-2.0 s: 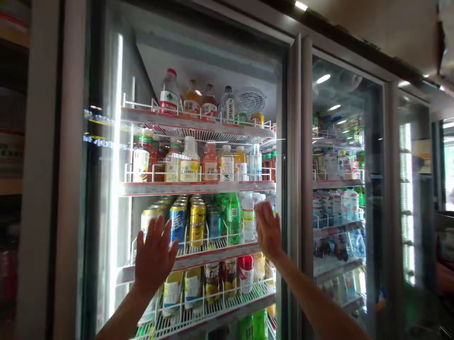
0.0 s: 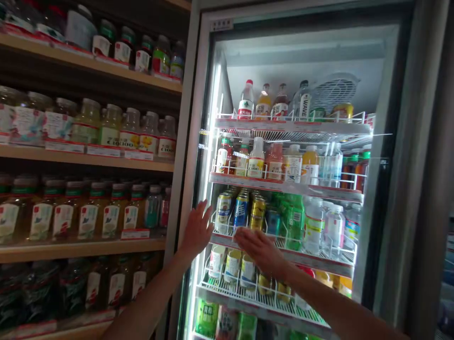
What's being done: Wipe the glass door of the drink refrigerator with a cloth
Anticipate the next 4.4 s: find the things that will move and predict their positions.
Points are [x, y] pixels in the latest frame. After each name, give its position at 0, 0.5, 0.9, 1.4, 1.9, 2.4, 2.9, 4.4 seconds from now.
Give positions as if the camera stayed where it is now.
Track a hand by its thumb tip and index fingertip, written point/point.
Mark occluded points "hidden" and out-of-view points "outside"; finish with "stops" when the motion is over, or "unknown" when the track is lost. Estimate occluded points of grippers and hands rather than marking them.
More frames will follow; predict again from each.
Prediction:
small white cloth: [240, 235] [253, 178] [225, 164] [230, 180] [264, 172] [345, 154] [304, 158] [266, 140]
left hand: [209, 221]/[212, 207] [209, 217]/[212, 202] [193, 213]/[194, 197] [197, 205]/[198, 190] [225, 181]/[223, 167] [245, 172]/[240, 154] [245, 172]/[240, 153] [231, 157]/[230, 144]
right hand: [254, 233]/[238, 222] [255, 202]/[243, 186] [228, 192]/[215, 177] [238, 202]/[223, 190] [272, 184]/[261, 169] [323, 172]/[328, 150] [317, 169]/[315, 150] [269, 154]/[260, 136]

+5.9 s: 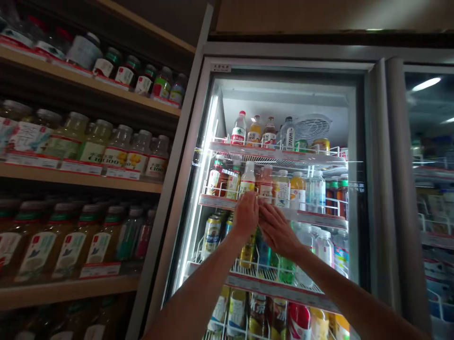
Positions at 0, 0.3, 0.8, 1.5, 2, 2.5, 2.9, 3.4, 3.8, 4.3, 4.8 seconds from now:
small white cloth: [258, 204] [261, 207] [277, 208] [259, 182] [281, 186] [271, 179] [270, 179] [206, 171] [234, 178] [239, 176] [292, 216]
left hand: [258, 202]/[263, 197] [264, 212]/[269, 205] [270, 205]/[275, 201] [265, 187]/[269, 181] [280, 200]/[282, 181] [271, 194]/[275, 178] [266, 191]/[272, 175] [225, 185]/[226, 168] [244, 192]/[245, 174] [260, 196]/[260, 177] [276, 224]/[287, 208]
right hand: [263, 227]/[253, 213] [269, 232]/[259, 217] [285, 231]/[274, 217] [321, 213]/[319, 197] [323, 212]/[319, 198] [327, 213]/[321, 199] [329, 214]/[321, 199] [328, 213]/[321, 200] [328, 214]/[321, 199] [326, 212]/[324, 196] [326, 213]/[324, 197]

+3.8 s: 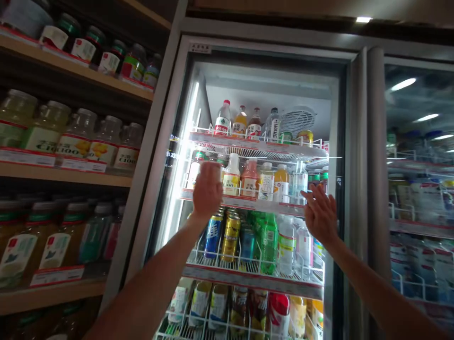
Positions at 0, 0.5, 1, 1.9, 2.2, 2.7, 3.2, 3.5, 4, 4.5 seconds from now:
small white cloth: [211, 170] [216, 168] [271, 208] [200, 205] [208, 213] [192, 211] [226, 223] [214, 229] [201, 231] [197, 227]
left hand: [223, 184]/[223, 166] [239, 188]/[239, 169] [255, 217]/[265, 201] [220, 222]/[218, 204] [216, 228]/[216, 210] [210, 227]/[204, 209] [216, 234]/[220, 216] [212, 245]/[215, 228] [207, 248]/[209, 231] [204, 247]/[205, 230]
right hand: [306, 206]/[300, 191] [305, 204]/[304, 188] [305, 205]/[303, 189] [283, 219]/[285, 201] stops

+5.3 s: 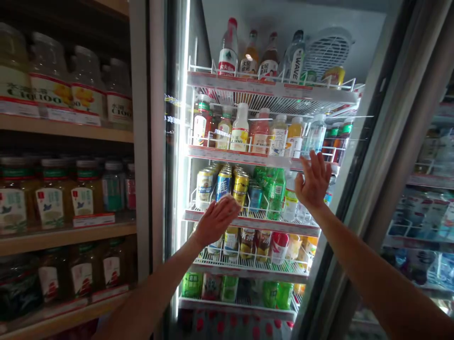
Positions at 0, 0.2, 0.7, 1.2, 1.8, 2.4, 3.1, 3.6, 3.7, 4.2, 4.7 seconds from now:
small white cloth: [229, 206] [190, 184] [216, 201] [189, 161] [223, 146] [241, 139] [254, 138] [219, 114] [250, 133] [266, 138] [303, 151]
left hand: [219, 209]/[230, 200] [211, 204]/[213, 189] [212, 209]/[217, 197] [213, 183]/[213, 165] [230, 164]/[235, 145] [230, 149]/[238, 128] [244, 150]/[256, 130] [242, 142]/[244, 118] [253, 153]/[262, 132] [265, 157]/[271, 129] [218, 166]/[210, 145]
right hand: [297, 174]/[299, 156] [297, 174]/[299, 156] [298, 174]/[299, 157] [297, 177]/[298, 160] [296, 179]/[297, 162] [294, 180]/[297, 162] [295, 179]/[298, 163] [295, 179]/[299, 162] [295, 179]/[299, 161] [287, 174]/[292, 153] [295, 164]/[299, 149]

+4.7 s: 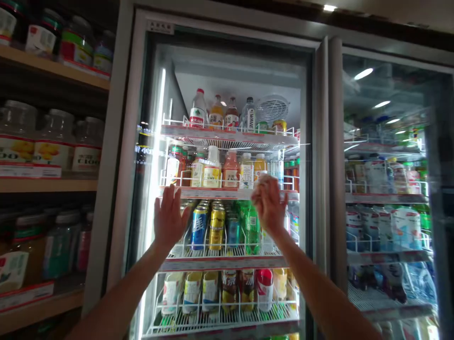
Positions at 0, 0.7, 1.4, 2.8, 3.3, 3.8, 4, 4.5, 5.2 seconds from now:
small white cloth: [264, 187] [250, 224] [296, 249] [237, 262] [218, 290] [190, 242] [150, 299] [144, 280] [222, 264]
left hand: [189, 209]/[179, 189] [208, 249]/[202, 233] [208, 249]/[202, 232] [199, 274]/[200, 254] [163, 292]/[164, 267] [130, 307]/[136, 277] [114, 315]/[123, 282] [98, 326]/[108, 291] [188, 280]/[190, 254]
right hand: [260, 199]/[261, 186] [254, 240]/[249, 226] [276, 262]/[275, 247] [245, 280]/[238, 261] [225, 298]/[210, 284] [189, 285]/[179, 264] [168, 297]/[146, 284] [163, 297]/[139, 287] [231, 269]/[222, 253]

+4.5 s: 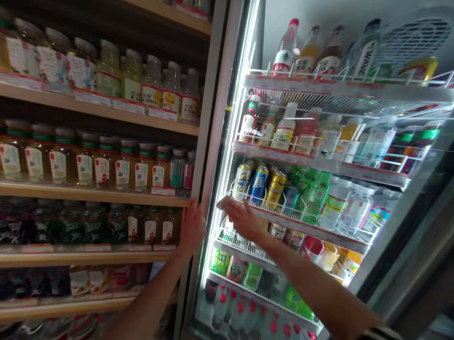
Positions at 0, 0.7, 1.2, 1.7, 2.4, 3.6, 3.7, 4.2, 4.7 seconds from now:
small white cloth: [223, 203] [284, 214] [365, 196] [366, 201] [376, 195] [319, 170] [373, 162] [397, 140] [320, 144]
left hand: [199, 217]/[203, 201] [254, 215]/[258, 198] [265, 198]/[262, 181] [263, 197]/[265, 181] [263, 198]/[266, 182] [259, 171]/[255, 153] [259, 171]/[255, 153] [258, 148]/[247, 131] [259, 147]/[247, 130]
right hand: [235, 218]/[221, 205] [292, 221]/[284, 207] [341, 217]/[344, 201] [345, 215]/[353, 199] [350, 208]/[357, 191] [331, 183]/[330, 166] [348, 178]/[351, 160] [353, 160]/[359, 142] [337, 157]/[332, 140]

